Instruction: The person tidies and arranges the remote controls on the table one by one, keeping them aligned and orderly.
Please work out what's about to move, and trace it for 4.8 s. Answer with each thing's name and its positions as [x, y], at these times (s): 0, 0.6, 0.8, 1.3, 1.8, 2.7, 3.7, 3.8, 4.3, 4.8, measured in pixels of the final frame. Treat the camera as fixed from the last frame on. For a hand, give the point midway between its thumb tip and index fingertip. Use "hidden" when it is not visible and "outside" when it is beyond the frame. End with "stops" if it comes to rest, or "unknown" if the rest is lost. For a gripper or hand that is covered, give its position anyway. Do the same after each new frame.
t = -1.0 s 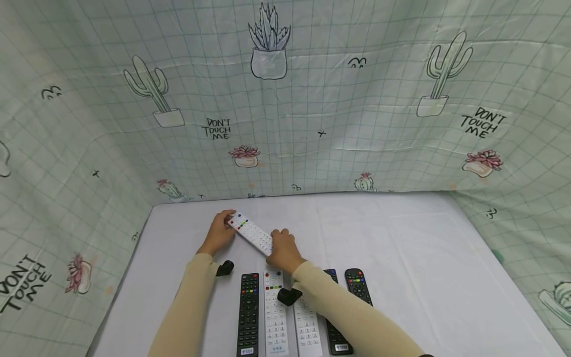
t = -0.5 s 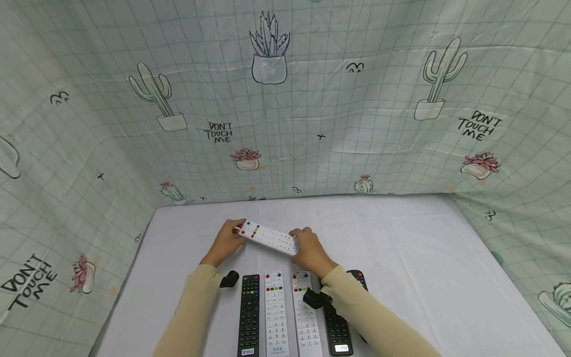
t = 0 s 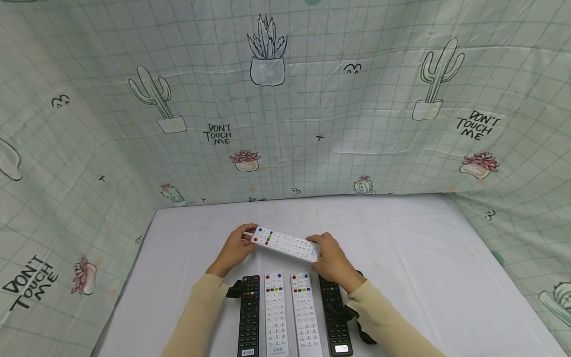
white remote control: [285, 244] [303, 249] [308, 252] [321, 255] [334, 259] [361, 267] [384, 282] [386, 286] [393, 295] [395, 303]
left hand: [260, 234] [273, 239] [277, 240] [289, 243] [300, 246] [324, 248] [356, 250] [359, 252] [371, 256] [375, 263]
right hand: [313, 251] [333, 256] [337, 258] [351, 262] [366, 266] [391, 280] [404, 306] [403, 309] [407, 318] [406, 325]

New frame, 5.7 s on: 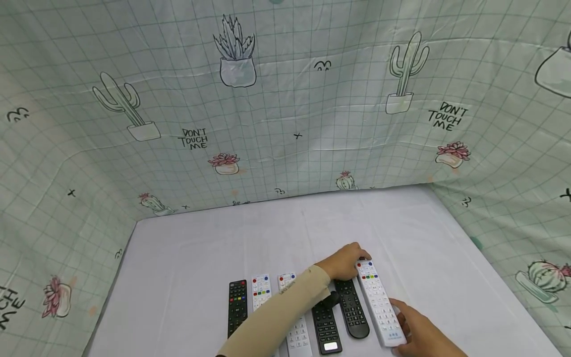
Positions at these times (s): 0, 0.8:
left hand: [363, 263] [344, 253]
right hand: [391, 322] [388, 295]

